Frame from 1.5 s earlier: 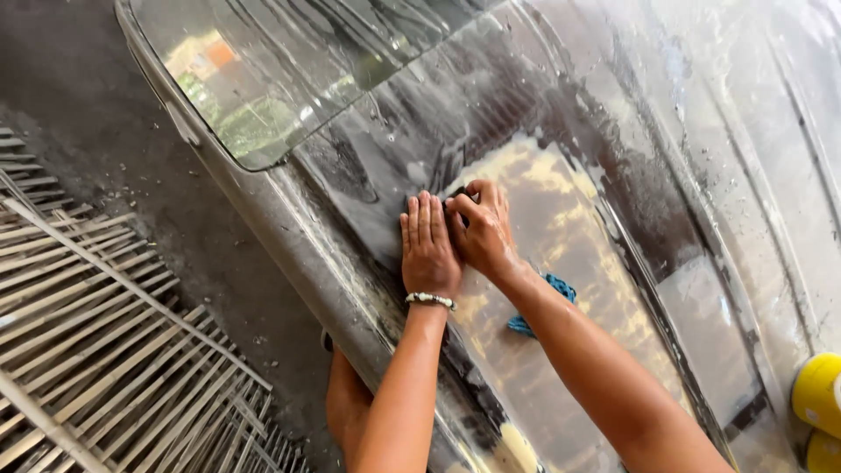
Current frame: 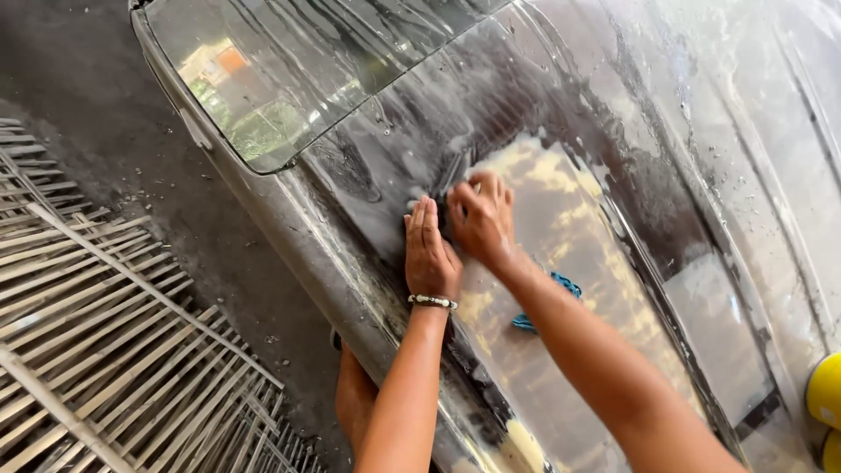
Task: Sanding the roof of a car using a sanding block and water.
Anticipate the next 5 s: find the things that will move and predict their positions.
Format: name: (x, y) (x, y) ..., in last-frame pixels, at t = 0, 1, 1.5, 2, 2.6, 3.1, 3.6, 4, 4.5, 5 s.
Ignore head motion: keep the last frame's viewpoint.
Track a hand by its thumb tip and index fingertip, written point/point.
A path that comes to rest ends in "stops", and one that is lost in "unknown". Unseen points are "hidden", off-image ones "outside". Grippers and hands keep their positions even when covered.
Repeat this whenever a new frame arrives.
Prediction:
small black sanding block: (449, 208) (452, 226) (614, 289) (623, 272) (591, 190) (612, 230) (636, 280) (646, 295) (622, 244) (608, 221)
left hand: (439, 231)/(431, 198) (441, 231)/(422, 198) (545, 244)/(523, 189) (566, 254)/(581, 204) (565, 260)/(572, 195) (563, 258)/(568, 192) (567, 261)/(573, 197) (563, 260)/(571, 199) stops
right hand: (452, 183)/(460, 183) (461, 222)/(455, 212) (604, 299)/(613, 291) (609, 272)/(622, 260) (595, 216)/(598, 196) (597, 237)/(606, 215) (617, 278)/(622, 264) (622, 285)/(625, 282) (603, 250)/(605, 247) (591, 233)/(596, 230)

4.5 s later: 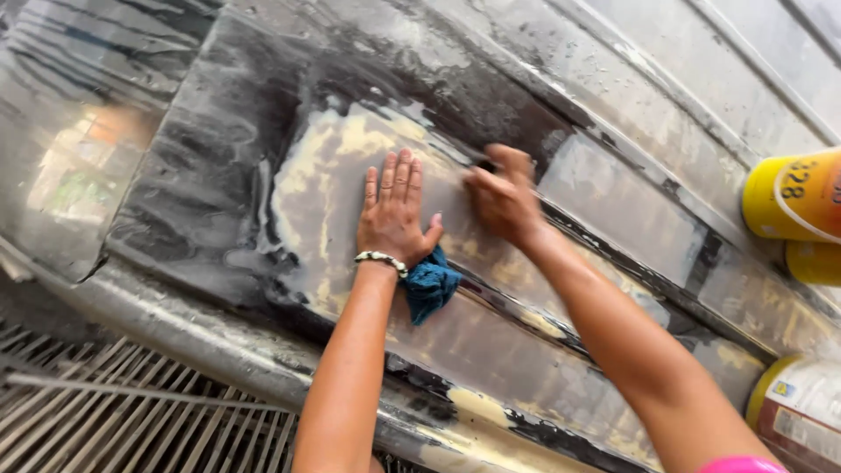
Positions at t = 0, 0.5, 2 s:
small black sanding block: (485, 168) (459, 153) (499, 226)
blue cloth rag: (430, 284) (430, 284) (581, 264)
left hand: (435, 217)/(411, 158) (434, 220)/(409, 159) (576, 270)/(565, 242)
right hand: (471, 183)/(471, 180) (451, 174)/(453, 168) (511, 246)/(506, 222)

